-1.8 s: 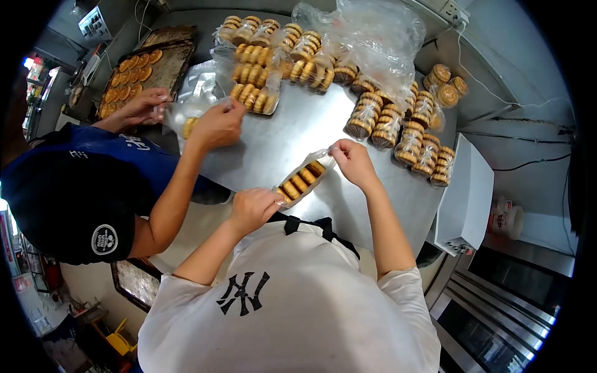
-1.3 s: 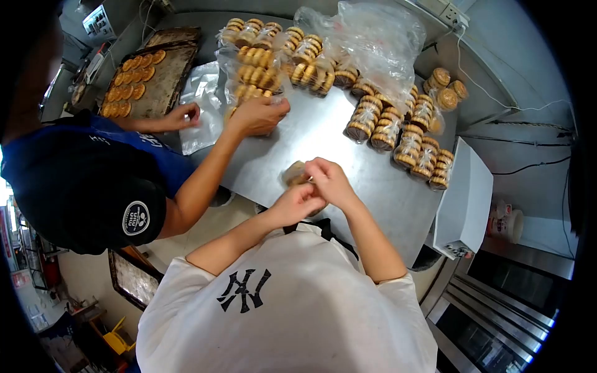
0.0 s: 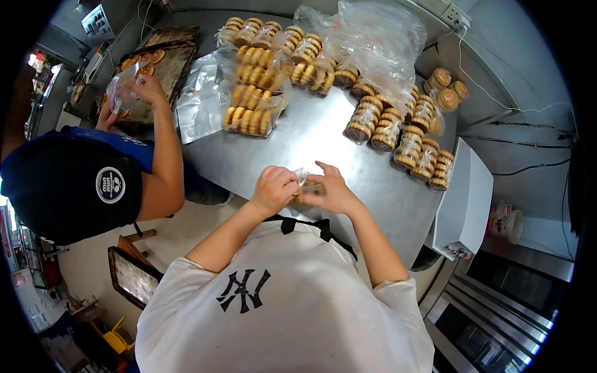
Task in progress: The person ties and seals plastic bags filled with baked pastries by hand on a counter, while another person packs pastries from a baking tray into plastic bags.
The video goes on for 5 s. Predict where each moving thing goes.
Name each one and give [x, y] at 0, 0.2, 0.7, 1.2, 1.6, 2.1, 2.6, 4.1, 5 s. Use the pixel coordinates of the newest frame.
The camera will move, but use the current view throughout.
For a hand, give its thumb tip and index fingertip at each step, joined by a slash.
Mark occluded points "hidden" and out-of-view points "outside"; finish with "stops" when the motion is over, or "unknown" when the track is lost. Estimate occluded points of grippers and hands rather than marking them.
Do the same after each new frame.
clear plastic bag of round pastries: [303, 189] [301, 194] [301, 191] [299, 187] [289, 188] [297, 188] stops
left hand: [298, 188]/[294, 188] [298, 189]/[293, 188] [282, 166]/[290, 167] [295, 181]/[294, 180] [286, 170]/[287, 170] [288, 180]/[286, 181] [301, 197]/[296, 189] [299, 189]/[297, 187] [297, 188]/[297, 188]
right hand: [306, 194]/[311, 177] [299, 180]/[304, 180] [314, 176]/[319, 180] [306, 175]/[309, 170] [296, 163]/[298, 164] [296, 194]/[296, 196] [301, 187]/[301, 186] [298, 191]/[304, 190] [305, 185]/[312, 189]

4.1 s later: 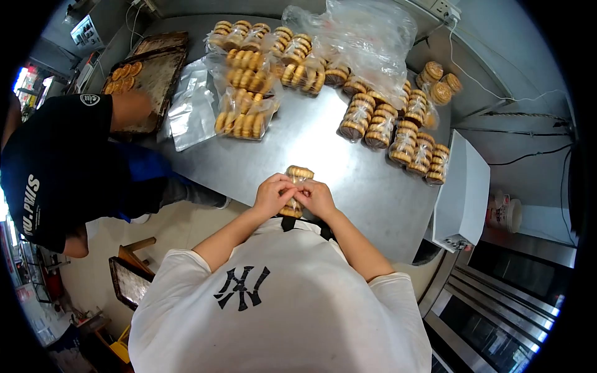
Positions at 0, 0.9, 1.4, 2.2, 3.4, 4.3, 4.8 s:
clear plastic bag of round pastries: [296, 190] [293, 191] [292, 189] [295, 187] [330, 115] [333, 105] [333, 105]
clear plastic bag of round pastries: [241, 125] [241, 125] [241, 125] [241, 125] [241, 125] [244, 140] [294, 178]
left hand: [295, 191]/[293, 189] [293, 190]/[293, 190] [290, 194]/[289, 191] [291, 186]/[290, 183] [327, 138]/[326, 111] [255, 170]/[254, 165] [276, 204]/[275, 205]
right hand: [294, 193]/[300, 192] [301, 187]/[308, 190] [296, 194]/[298, 187] [298, 187]/[297, 182] [335, 162]/[342, 149] [240, 103]/[241, 103] [294, 145]/[295, 148]

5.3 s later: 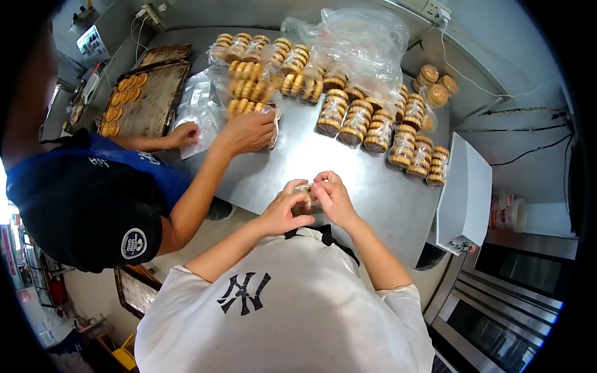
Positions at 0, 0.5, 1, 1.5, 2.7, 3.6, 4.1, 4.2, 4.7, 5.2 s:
left hand: [309, 214]/[303, 203] [302, 199]/[300, 199] [298, 193]/[296, 192] [285, 202]/[280, 197] [288, 180]/[290, 178] [294, 196]/[289, 195] [292, 189]/[292, 192] [294, 190]/[293, 191] [295, 194]/[289, 190] [294, 191]/[286, 191]
right hand: [313, 189]/[315, 195] [314, 203]/[313, 190] [309, 192]/[315, 181] [326, 187]/[328, 190] [296, 175]/[296, 174] [298, 191]/[297, 196] [289, 205]/[291, 205] [288, 207]/[290, 206] [299, 195]/[299, 197] [291, 197]/[294, 193]

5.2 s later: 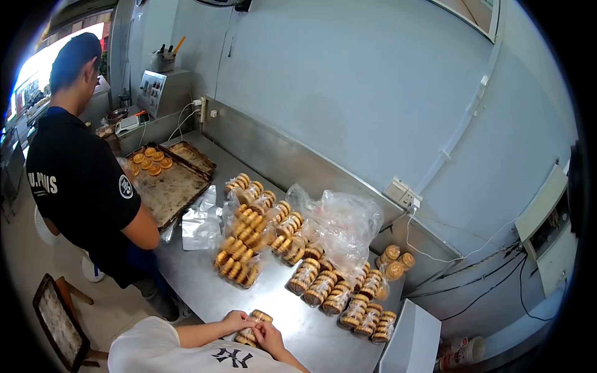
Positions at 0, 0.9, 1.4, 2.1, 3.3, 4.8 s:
clear plastic bag of round pastries: [254, 328] [258, 327] [245, 335] [256, 330] [256, 328] [365, 354]
left hand: [256, 326]/[247, 324] [257, 332]/[257, 328] [257, 330]/[257, 327] [257, 332]/[258, 329] [254, 326]/[254, 324] [257, 273]/[258, 269]
right hand: [254, 329]/[256, 327] [255, 331]/[263, 324] [247, 319]/[252, 314] [257, 332]/[261, 327] [262, 328]/[263, 326] [310, 299]/[316, 291]

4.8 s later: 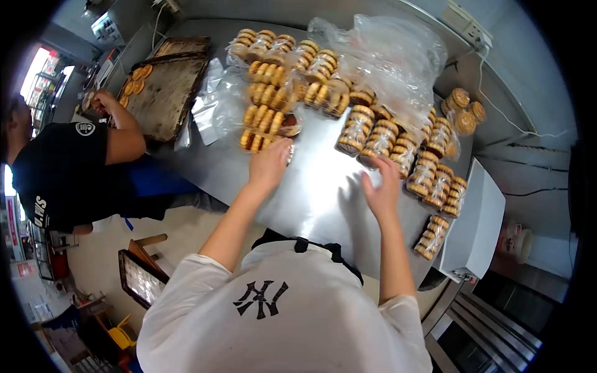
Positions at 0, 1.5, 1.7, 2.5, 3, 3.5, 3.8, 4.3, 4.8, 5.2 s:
clear plastic bag of round pastries: [263, 143] [323, 222] [321, 217] [312, 218] [314, 216] [308, 218] [308, 214] [311, 214] [307, 214] [308, 209]
left hand: [288, 149]/[290, 141] [317, 231]/[312, 226] [324, 243]/[320, 233] [310, 221]/[310, 221] [310, 218]/[305, 218] [309, 224]/[305, 222] [296, 219]/[285, 225] [303, 224]/[316, 220] [303, 203]/[305, 201] [302, 204]/[303, 204]
right hand: [366, 173]/[373, 160] [326, 213]/[326, 218] [336, 212]/[331, 217] [319, 213]/[326, 210] [316, 214]/[319, 211] [308, 205]/[311, 208] [326, 203]/[330, 206] [323, 194]/[325, 191] [307, 195]/[312, 195] [313, 210]/[313, 212]

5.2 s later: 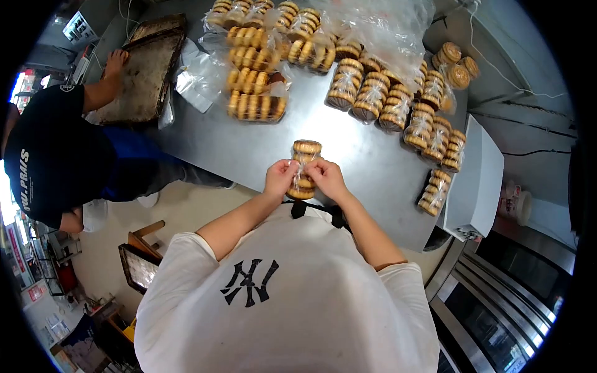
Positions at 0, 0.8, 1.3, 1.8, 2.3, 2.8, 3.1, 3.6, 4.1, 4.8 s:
left hand: [296, 164]/[297, 164] [307, 181]/[301, 173] [300, 167]/[295, 165] [297, 155]/[300, 162] [300, 176]/[300, 173] [302, 170]/[300, 175] [299, 172]/[299, 173] [297, 176]/[296, 172] [298, 169]/[296, 168] [304, 174]/[303, 162]
right hand: [308, 169]/[309, 171] [304, 169]/[305, 168] [304, 176]/[309, 178] [301, 178]/[301, 172] [302, 178]/[304, 173] [297, 163]/[301, 160] [309, 166]/[314, 168] [303, 175]/[305, 169] [306, 170]/[306, 166] [308, 175]/[310, 173]

